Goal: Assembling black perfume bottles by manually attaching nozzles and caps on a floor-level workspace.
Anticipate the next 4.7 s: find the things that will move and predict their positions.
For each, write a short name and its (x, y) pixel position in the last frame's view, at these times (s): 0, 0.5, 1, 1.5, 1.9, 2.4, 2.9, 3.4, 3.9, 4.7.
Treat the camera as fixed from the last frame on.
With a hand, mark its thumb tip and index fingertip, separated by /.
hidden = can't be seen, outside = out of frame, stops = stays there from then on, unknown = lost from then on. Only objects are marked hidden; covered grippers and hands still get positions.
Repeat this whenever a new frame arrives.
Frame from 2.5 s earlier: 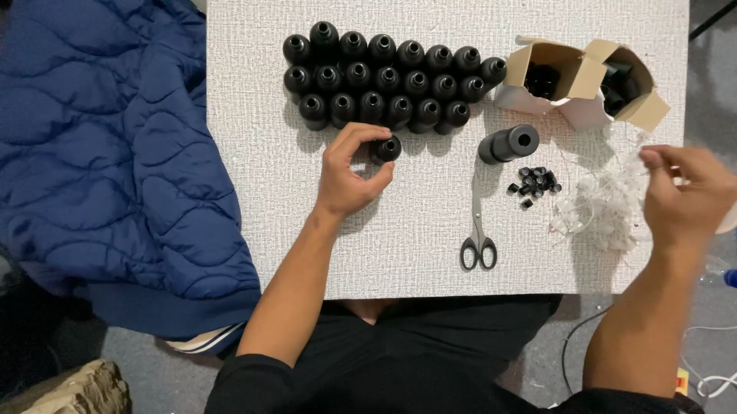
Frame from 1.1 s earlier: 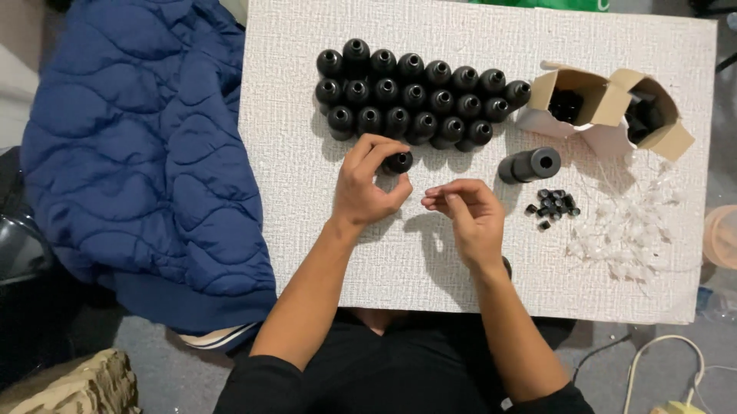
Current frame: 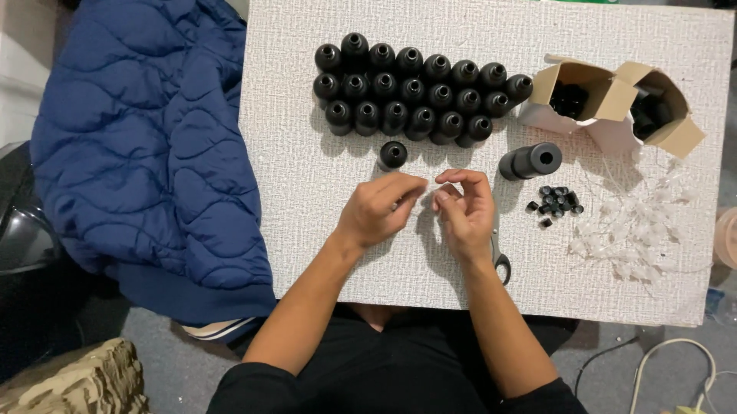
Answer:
clear pump nozzle with dip tube: (431, 187) (419, 190) (411, 185) (410, 186) (414, 194) (416, 193) (418, 188) (418, 185) hidden hidden
black-handled scissors: (496, 250) (496, 250) (496, 250) (494, 244) (495, 246) (464, 240) (429, 222) (425, 213) stops
left hand: (418, 190)/(427, 185) (417, 197)/(428, 176) (415, 185)/(426, 177) (416, 183)/(429, 172) (427, 197)/(435, 193) (425, 188)/(429, 187) (420, 185)/(420, 189) (420, 183)/(420, 191) (417, 182)/(415, 194) (421, 183)/(414, 197)
right hand: (441, 189)/(453, 178) (434, 186)/(452, 179) (465, 205)/(476, 208) (481, 271)/(509, 260) (496, 276)/(515, 272) (464, 265)/(469, 253) (418, 245)/(424, 239) (413, 237)/(417, 234) stops

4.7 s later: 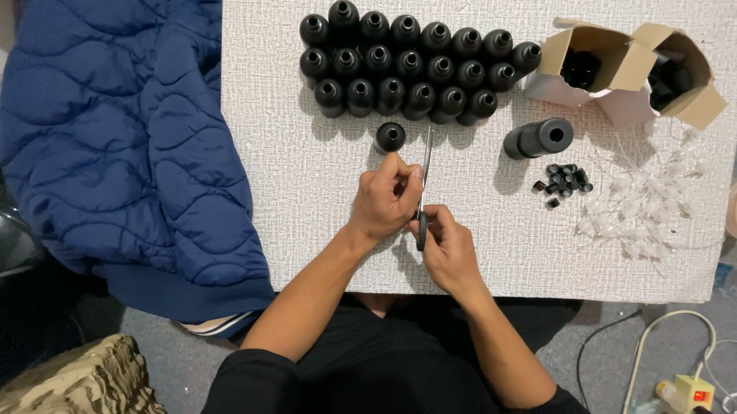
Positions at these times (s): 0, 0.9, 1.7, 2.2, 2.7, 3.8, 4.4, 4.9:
black perfume bottle: (390, 137) (390, 137) (390, 137) (387, 140) (395, 155) (396, 170) (390, 173) (397, 172)
clear pump nozzle with dip tube: hidden hidden (458, 172) (450, 150) (454, 150) (434, 164) (425, 168) (427, 166)
black-handled scissors: (423, 199) (485, 193) stops
left hand: (418, 168)/(412, 183) (413, 169)/(416, 174) (374, 156)/(371, 154) (407, 152)/(387, 126) (416, 164)/(406, 133) (416, 178)/(415, 153) (413, 177)/(415, 155) (422, 180)/(422, 152)
right hand: (411, 222)/(414, 222) (495, 209)/(503, 211) (459, 170)/(465, 161) (455, 144)/(450, 140) (458, 147)/(466, 144) (431, 171)/(443, 161) (425, 175)/(429, 164) (426, 166)/(429, 158)

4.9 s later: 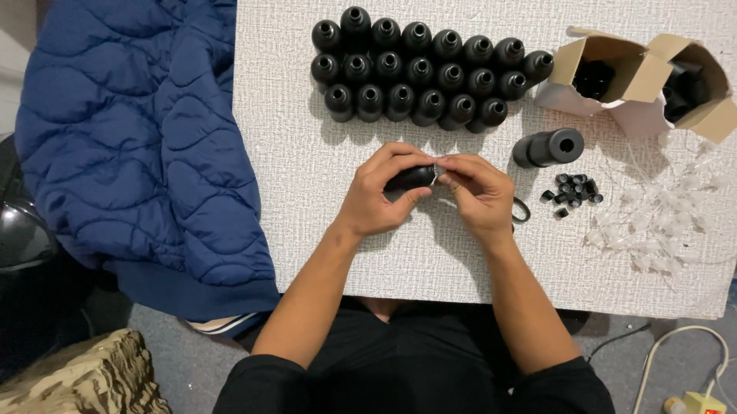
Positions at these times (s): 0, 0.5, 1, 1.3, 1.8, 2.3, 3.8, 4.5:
black perfume bottle: (409, 179) (400, 145) (406, 148) (408, 149) (407, 147) (404, 151) (396, 176) (396, 177)
clear pump nozzle with dip tube: (439, 174) (406, 138) (412, 141) (414, 142) (413, 140) (412, 146) (423, 164) (421, 170)
black cylindrical pressing tool: (548, 148) (548, 148) (564, 133) (552, 118) (544, 119) stops
black collar ring: hidden hidden hidden hidden hidden hidden (448, 161) (430, 167)
left hand: (434, 188)/(435, 160) (413, 155)/(406, 125) (420, 160)/(411, 128) (423, 163)/(412, 130) (421, 161)/(411, 132) (418, 162)/(412, 138) (425, 173)/(419, 155) (430, 182)/(411, 163)
right hand: (438, 174)/(441, 165) (529, 155)/(548, 161) (545, 134)/(632, 112) (537, 123)/(603, 103) (649, 113)/outside (632, 76)/(627, 66) (452, 169)/(465, 152) (432, 174)/(436, 162)

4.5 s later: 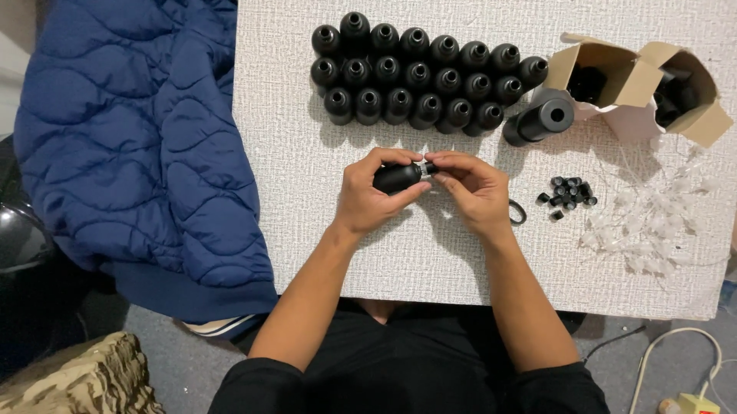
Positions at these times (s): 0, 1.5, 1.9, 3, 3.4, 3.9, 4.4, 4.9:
black perfume bottle: (396, 177) (398, 177) (398, 168) (406, 164) (407, 163) (404, 166) (408, 170) (412, 171)
black collar ring: (430, 168) (428, 177) (427, 164) (414, 163) (415, 162) (415, 162) (422, 165) (428, 166)
small black spray cap: (542, 198) (542, 198) (542, 198) (542, 198) (540, 192) (536, 184) (484, 163) (444, 166)
left hand: (430, 182)/(411, 164) (426, 186)/(419, 159) (428, 178)/(415, 148) (427, 171)/(419, 153) (423, 175)/(419, 159) (422, 174)/(419, 158) (428, 175)/(426, 158) (432, 176)/(433, 156)
right hand: (432, 174)/(436, 162) (427, 176)/(428, 177) (454, 158)/(429, 159) (441, 163)/(434, 157) (529, 190)/(527, 172) (537, 197)/(540, 177) (486, 172)/(491, 152) (449, 170)/(451, 160)

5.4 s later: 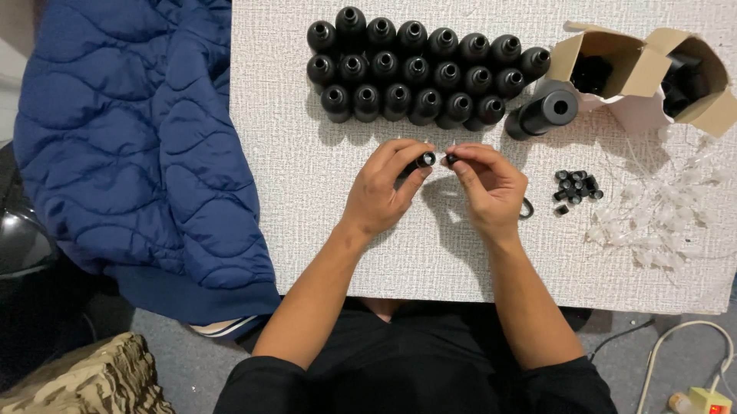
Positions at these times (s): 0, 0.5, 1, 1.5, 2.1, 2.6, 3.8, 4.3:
black perfume bottle: (411, 167) (399, 168) (398, 175) (393, 173) (397, 180) (395, 184) (395, 166) (402, 170)
clear pump nozzle with dip tube: (427, 159) (418, 153) (418, 163) (413, 161) (416, 174) (417, 180) (422, 165) (431, 168)
black cylindrical pressing tool: (541, 114) (541, 114) (543, 111) (552, 136) (467, 165) (462, 175) (463, 172) (471, 173)
black collar ring: (426, 160) (417, 153) (420, 161) (416, 160) (422, 173) (421, 180) hidden hidden
small black spray cap: (451, 158) (486, 149) (483, 147) (483, 147) (483, 147) (483, 147) hidden hidden
left hand: (429, 169)/(435, 148) (425, 165)/(421, 143) (426, 170)/(422, 155) (422, 170)/(419, 148) (423, 183)/(420, 166) (404, 188)/(418, 165) (385, 150)/(413, 155) (405, 168)/(430, 150)
right hand: (452, 161)/(454, 154) (484, 153)/(486, 145) (522, 122)/(574, 109) (534, 136)/(621, 118) (462, 180)/(480, 143) (453, 187)/(470, 158) (460, 186)/(452, 162) (505, 150)/(466, 158)

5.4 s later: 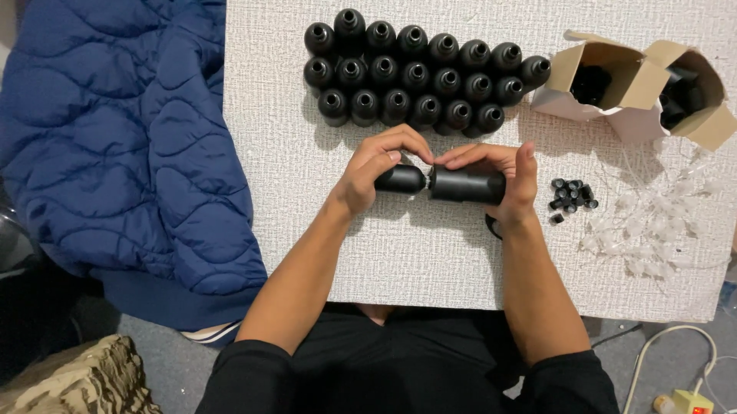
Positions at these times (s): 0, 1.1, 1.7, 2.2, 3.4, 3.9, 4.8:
black perfume bottle: (400, 178) (398, 178) (398, 181) (398, 183) (397, 171) (406, 169) (391, 158)
clear pump nozzle with dip tube: (427, 181) hidden hidden hidden (434, 164) (443, 163) (419, 145)
black cylindrical pressing tool: (466, 185) (462, 185) (462, 189) (457, 189) (547, 173) (558, 158) (553, 151)
black collar ring: hidden hidden hidden hidden (425, 165) (435, 163) (411, 148)
small black spray cap: (481, 157) (481, 157) (481, 157) (481, 157) (481, 157) (481, 157) (447, 155)
left hand: (400, 162)/(433, 165) (395, 155)/(438, 161) (397, 154)/(437, 165) (399, 157)/(434, 164) (394, 157)/(405, 151) (421, 186)/(420, 156) (380, 136)/(410, 133)
right hand: (524, 148)/(451, 166) (525, 146)/(446, 173) (519, 152)/(448, 176) (514, 155)/(447, 180) (575, 178)/(558, 150) (549, 159)/(572, 134) (440, 158)/(445, 143)

